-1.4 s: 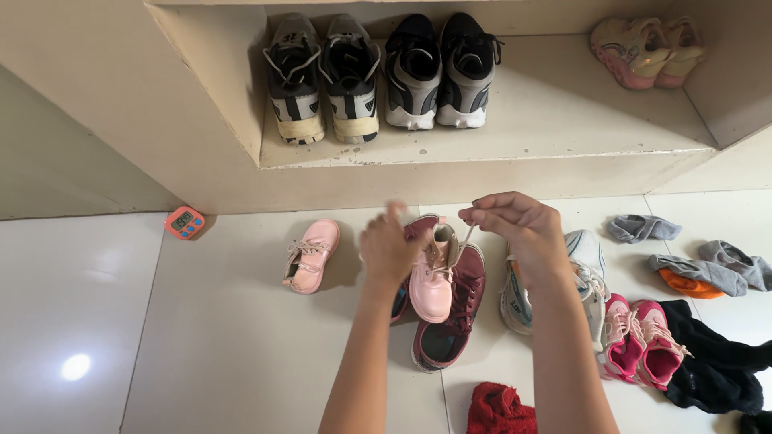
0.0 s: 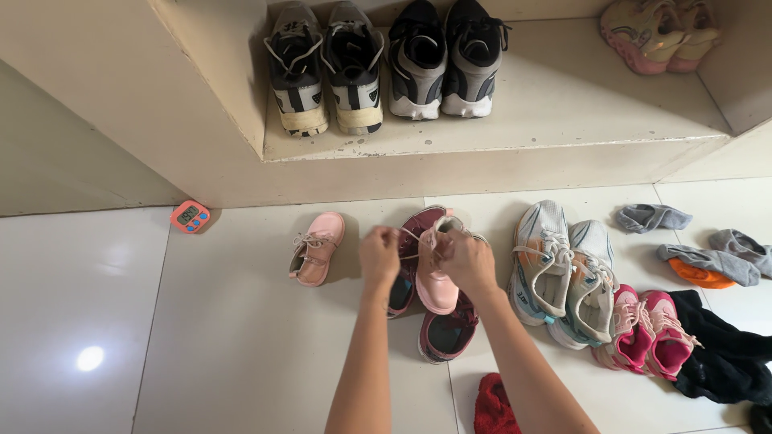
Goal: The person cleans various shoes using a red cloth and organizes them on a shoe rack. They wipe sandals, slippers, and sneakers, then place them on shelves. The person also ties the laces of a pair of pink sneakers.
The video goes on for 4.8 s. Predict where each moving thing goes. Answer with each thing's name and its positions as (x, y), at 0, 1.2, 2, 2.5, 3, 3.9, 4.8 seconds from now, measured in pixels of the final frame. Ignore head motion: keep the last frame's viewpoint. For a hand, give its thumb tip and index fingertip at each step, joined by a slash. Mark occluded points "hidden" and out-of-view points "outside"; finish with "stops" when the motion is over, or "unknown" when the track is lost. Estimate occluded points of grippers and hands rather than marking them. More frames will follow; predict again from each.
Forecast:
left hand: (395, 229)/(394, 232) (430, 245)/(426, 248) (434, 207)/(440, 211) (437, 193)/(436, 196) (337, 223)/(337, 230) (457, 222)/(449, 229) (454, 251)/(454, 245)
right hand: (444, 260)/(446, 247) (456, 206)/(447, 208) (451, 207)/(446, 207) (451, 214)/(453, 206) (529, 189)/(523, 186) (481, 232)/(476, 227) (467, 255)/(461, 247)

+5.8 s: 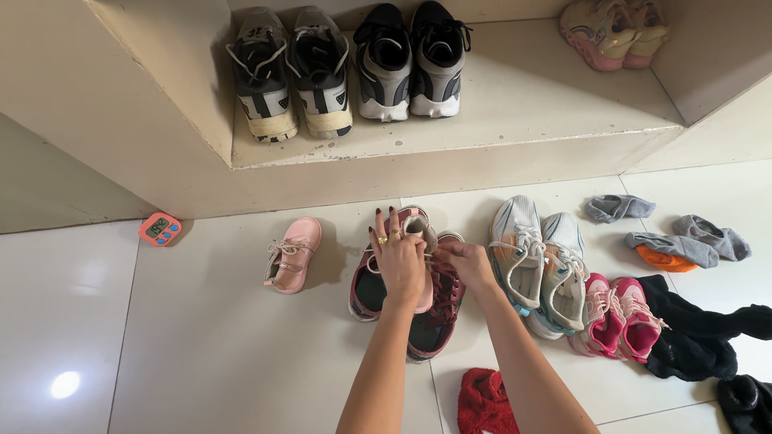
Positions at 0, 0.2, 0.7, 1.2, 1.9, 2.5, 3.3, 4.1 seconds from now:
left hand: (424, 243)/(421, 245) (428, 243)/(423, 245) (404, 227)/(394, 212) (401, 247)/(394, 255) (420, 213)/(405, 230) (416, 207)/(413, 227) (400, 256)/(401, 250) (402, 242)/(396, 249)
right hand: (439, 252)/(435, 249) (438, 251)/(434, 248) (460, 243)/(459, 240) (549, 205)/(545, 206) (484, 217)/(474, 198) (457, 225)/(449, 213) (428, 251)/(424, 243) (417, 258)/(416, 244)

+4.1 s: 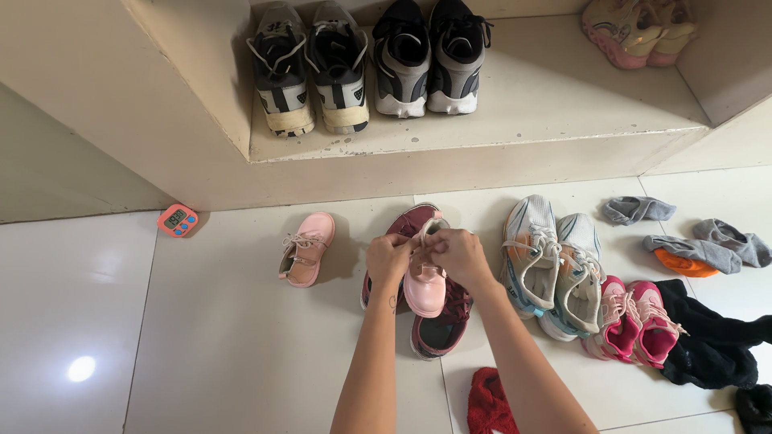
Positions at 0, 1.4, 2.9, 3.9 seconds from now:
left hand: (416, 239)/(410, 246) (423, 223)/(438, 199) (439, 242)/(433, 221) (447, 243)/(440, 237)
right hand: (431, 256)/(430, 242) (449, 227)/(443, 219) (459, 244)/(455, 246) (458, 216)/(456, 214)

